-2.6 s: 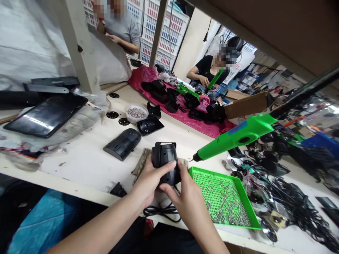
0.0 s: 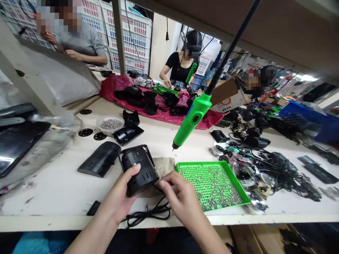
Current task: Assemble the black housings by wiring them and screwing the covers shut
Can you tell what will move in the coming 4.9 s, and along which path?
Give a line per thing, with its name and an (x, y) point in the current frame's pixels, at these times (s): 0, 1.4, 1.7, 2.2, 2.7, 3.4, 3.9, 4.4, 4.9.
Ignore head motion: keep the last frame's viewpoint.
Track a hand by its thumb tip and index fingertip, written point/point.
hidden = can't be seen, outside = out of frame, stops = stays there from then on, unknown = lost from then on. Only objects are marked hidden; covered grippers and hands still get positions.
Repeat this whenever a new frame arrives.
black housing with bracket and power cord: (139, 170) (138, 178) (133, 176) (140, 183) (141, 181) (146, 181) (147, 181) (149, 184) (149, 186)
green electric screwdriver: (192, 120) (192, 120) (192, 120) (192, 120) (190, 118) (245, 141) (224, 140) (228, 152) (240, 169)
left hand: (141, 165)/(142, 161) (137, 172)/(139, 164) (122, 170)/(137, 166) (141, 175)/(142, 171) (141, 175)/(140, 169) (154, 173)/(143, 164) (154, 174)/(145, 165) (156, 176)/(148, 169) (158, 182)/(149, 164)

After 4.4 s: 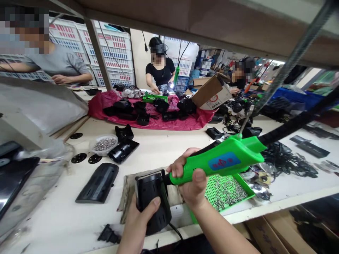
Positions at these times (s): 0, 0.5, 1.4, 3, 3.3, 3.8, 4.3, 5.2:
black housing with bracket and power cord: (153, 201) (154, 203) (151, 194) (151, 194) (154, 198) (129, 198) (129, 197) (143, 208)
green electric screwdriver: (218, 161) (233, 185) (257, 193) hidden (265, 227) (220, 171) (213, 169) (188, 148)
left hand: (159, 192)/(150, 184) (162, 197)/(150, 179) (155, 186)/(150, 180) (157, 190)/(153, 182) (154, 192)/(151, 184) (117, 190)/(144, 180) (118, 190)/(144, 179) (124, 206)/(143, 195)
right hand: (196, 168)/(186, 156) (177, 206)/(168, 170) (224, 217)/(200, 173) unknown

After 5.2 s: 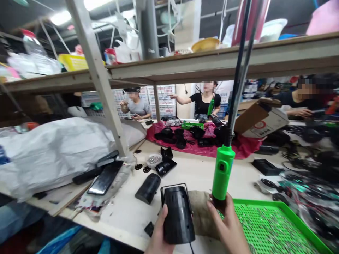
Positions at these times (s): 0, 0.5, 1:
black housing with bracket and power cord: (177, 214) outside outside
green electric screwdriver: (222, 175) (221, 166) (219, 167)
left hand: (165, 205)/(178, 203) outside/(33, 199) outside

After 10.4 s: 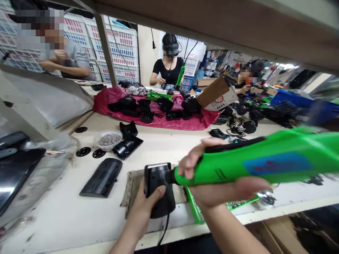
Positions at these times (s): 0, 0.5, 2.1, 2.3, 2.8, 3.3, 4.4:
green electric screwdriver: (257, 162) (252, 170) (229, 176) (219, 141) (191, 131) stops
black wired housing body with cord: (159, 189) (154, 185) (151, 185) (142, 178) (146, 186) (148, 189) (141, 189)
curved black housing cover: (160, 188) (155, 185) (153, 184) (144, 177) (151, 184) (152, 186) (159, 150)
left hand: (159, 180)/(154, 173) (157, 177)/(153, 172) (149, 176)/(148, 171) (131, 173)/(139, 167) (130, 176)/(143, 170) (131, 175)/(139, 172) (127, 175)/(143, 170)
right hand: (268, 184)/(204, 146) (264, 202)/(211, 163) (253, 174)/(212, 152) (218, 146)/(206, 134) (145, 202)/(156, 164) (144, 200)/(157, 167) (157, 159)/(166, 143)

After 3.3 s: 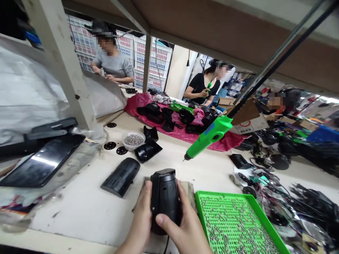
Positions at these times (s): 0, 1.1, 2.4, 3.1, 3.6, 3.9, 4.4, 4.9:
black wired housing body with cord: (163, 201) (156, 199) (154, 192) (154, 191) (156, 194) (154, 198) (157, 201) hidden
curved black housing cover: (167, 200) (177, 161) (179, 165) stops
left hand: (150, 181)/(156, 180) (146, 180)/(160, 179) (145, 178)/(162, 177) (139, 179)/(160, 177) (145, 179)/(160, 178) (140, 181)/(153, 180) (142, 181)/(154, 178) unknown
right hand: (160, 213)/(175, 180) (175, 170)/(185, 156) (173, 240)/(172, 227) (171, 241)/(166, 242) (173, 240)/(168, 243) outside/(160, 241) (157, 245)/(158, 244) (167, 240)/(170, 253)

